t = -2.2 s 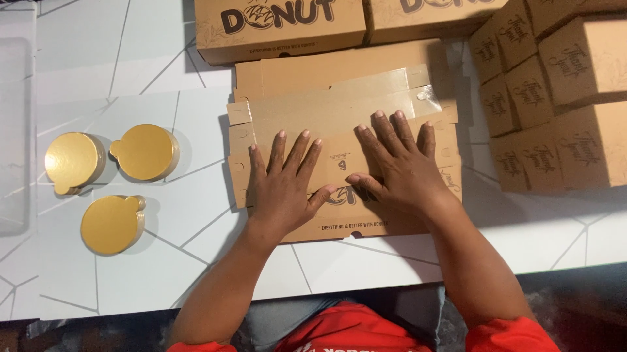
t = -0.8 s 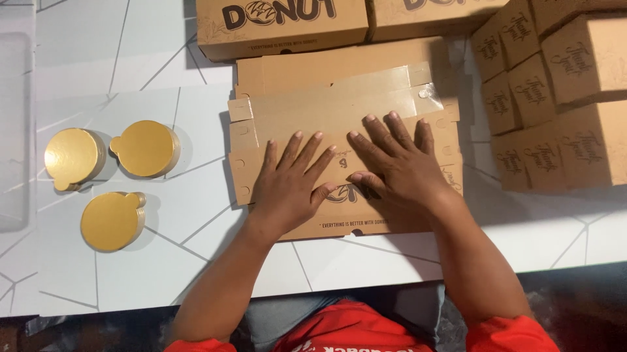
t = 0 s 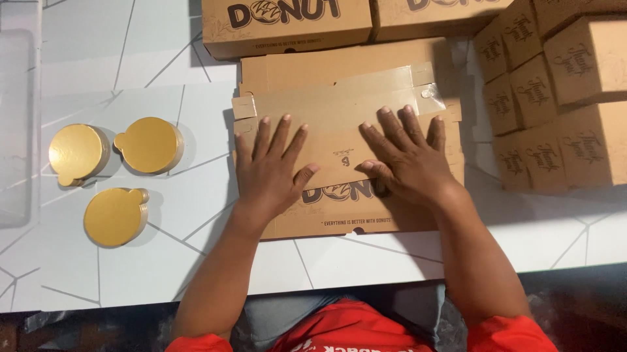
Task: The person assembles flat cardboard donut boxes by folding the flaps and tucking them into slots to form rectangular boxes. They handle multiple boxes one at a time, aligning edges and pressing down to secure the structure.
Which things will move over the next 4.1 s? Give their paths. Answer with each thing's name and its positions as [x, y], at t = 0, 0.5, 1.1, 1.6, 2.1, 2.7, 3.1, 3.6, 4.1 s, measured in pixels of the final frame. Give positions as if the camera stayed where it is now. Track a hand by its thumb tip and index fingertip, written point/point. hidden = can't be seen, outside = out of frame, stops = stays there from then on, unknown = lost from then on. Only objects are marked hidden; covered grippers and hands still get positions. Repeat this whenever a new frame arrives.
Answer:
flat brown cardboard donut box blank: [345, 131] [346, 132] [348, 132] [347, 133] [348, 134] [355, 150] [352, 165] [350, 172] [345, 167]
left hand: [317, 166]/[305, 129] [312, 171]/[289, 133] [312, 218]/[306, 189] [306, 146]/[302, 134] [328, 84]/[310, 43] [325, 109]/[325, 95] [346, 190]/[344, 145] [343, 175]/[341, 152] [329, 175]/[308, 129]
right hand: [362, 166]/[365, 126] [375, 176]/[391, 121] [371, 208]/[387, 177] [340, 194]/[339, 154] [342, 195]/[337, 154] [338, 196]/[344, 159] [358, 196]/[372, 199] [360, 158]/[353, 128] [363, 159]/[361, 115]

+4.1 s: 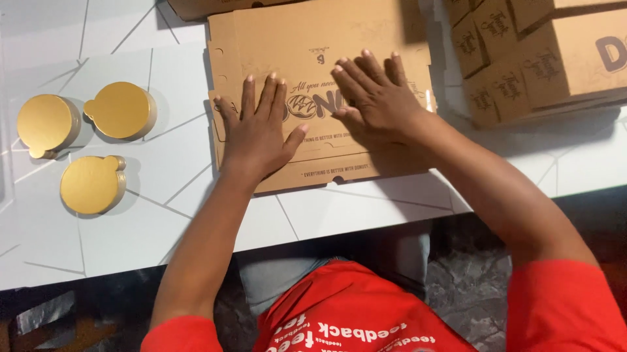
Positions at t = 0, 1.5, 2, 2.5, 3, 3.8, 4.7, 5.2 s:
left hand: [305, 126]/[281, 82] [304, 115]/[299, 77] [295, 120]/[283, 81] [282, 125]/[258, 82] [285, 165]/[262, 89] [288, 159]/[264, 92] [290, 154]/[268, 93] [293, 142]/[270, 92]
right hand: [338, 109]/[334, 67] [315, 113]/[309, 78] [334, 108]/[333, 74] [356, 108]/[355, 71] [358, 148]/[355, 85] [324, 158]/[323, 93] [326, 150]/[327, 91] [340, 123]/[344, 78]

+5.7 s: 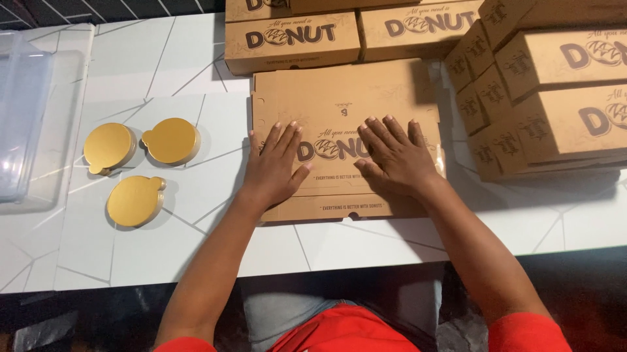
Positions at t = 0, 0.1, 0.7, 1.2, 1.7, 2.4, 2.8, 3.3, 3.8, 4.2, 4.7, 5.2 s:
flat brown cardboard donut box blank: [347, 159] [347, 159] [347, 159] [347, 157] [347, 158] [345, 173] [344, 169] [345, 174] stops
left hand: [311, 164]/[301, 131] [318, 166]/[308, 131] [336, 185]/[320, 136] [315, 207]/[306, 140] [314, 206]/[307, 138] [295, 166]/[296, 144] [297, 137]/[289, 117] [330, 161]/[315, 127] [302, 168]/[298, 128] [316, 145]/[310, 118] [321, 140]/[318, 116] [322, 141]/[319, 117]
right hand: [358, 163]/[363, 128] [353, 163]/[357, 128] [345, 167]/[348, 130] [368, 202]/[363, 140] [367, 190]/[362, 142] [386, 140]/[391, 136] [369, 131]/[364, 114] [362, 135]/[359, 121] [363, 134]/[360, 117] [366, 136]/[363, 119] [338, 135]/[337, 111] [352, 133]/[353, 110]

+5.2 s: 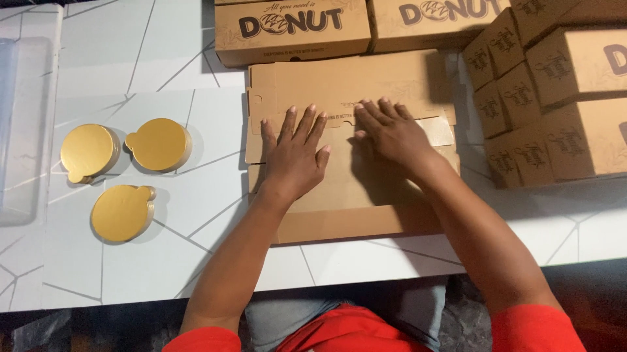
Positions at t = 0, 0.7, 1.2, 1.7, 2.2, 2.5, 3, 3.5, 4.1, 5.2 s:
left hand: [327, 146]/[322, 117] [327, 147]/[323, 118] [338, 147]/[331, 116] [314, 141]/[305, 116] [341, 136]/[334, 112] [299, 135]/[287, 114] [300, 132]/[291, 112] [353, 130]/[346, 106] [328, 132]/[321, 110] [287, 135]/[280, 111]
right hand: [359, 133]/[360, 107] [359, 130]/[362, 108] [386, 130]/[385, 108] [385, 129]/[386, 106] [386, 129]/[386, 105] [387, 130]/[384, 105] [386, 128]/[384, 103] [393, 131]/[386, 103] [393, 131]/[386, 105] [366, 131]/[366, 108]

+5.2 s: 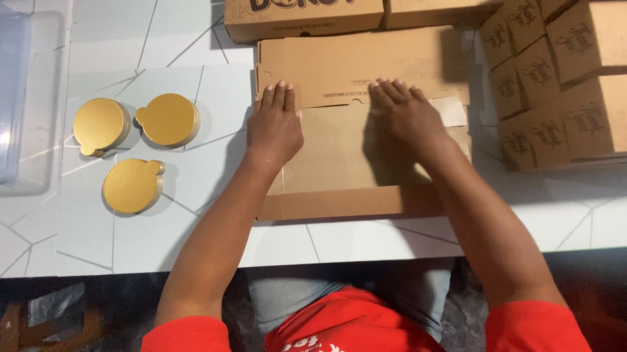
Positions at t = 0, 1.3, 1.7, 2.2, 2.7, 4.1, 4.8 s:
flat brown cardboard donut box blank: [360, 160] [360, 160] [359, 161] [361, 161] [360, 161] [369, 137] [360, 98]
left hand: [295, 114]/[289, 90] [375, 111]/[375, 85] [303, 113]/[305, 88] [303, 114]/[301, 89] [368, 110]/[371, 84] [244, 134]/[248, 133] [270, 167]/[274, 163]
right hand: [375, 112]/[376, 87] [401, 110]/[403, 83] [403, 112]/[403, 85] [358, 111]/[360, 88] [395, 107]/[400, 84] [478, 177]/[464, 175] [451, 88]/[463, 55]

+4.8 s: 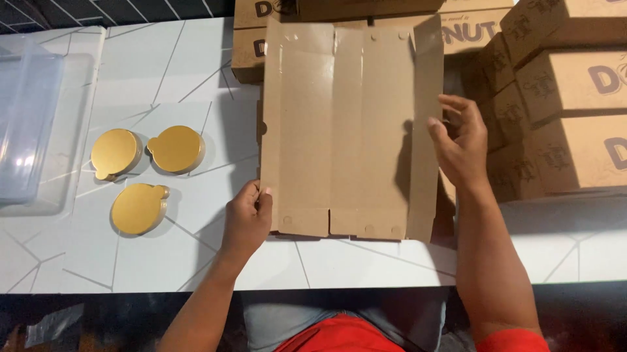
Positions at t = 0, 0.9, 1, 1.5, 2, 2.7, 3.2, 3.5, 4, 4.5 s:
flat brown cardboard donut box blank: [351, 132] [352, 128] [350, 125] [349, 127] [350, 126] [354, 172] [354, 180] stops
left hand: [266, 194]/[270, 189] [347, 229]/[335, 198] [349, 221]/[334, 199] [340, 191]/[337, 178] [341, 193]/[340, 181] [345, 233]/[342, 194] [337, 135]/[335, 105] [348, 120]/[336, 86] [337, 131]/[344, 116] [342, 129]/[345, 120]
right hand: [432, 125]/[440, 97] [420, 130]/[423, 118] [412, 143]/[413, 136] [360, 202]/[351, 197] [357, 212]/[358, 202] [402, 178]/[393, 164] [387, 189]/[382, 175] [384, 191]/[381, 176] [382, 192]/[376, 166] [362, 139]/[347, 119]

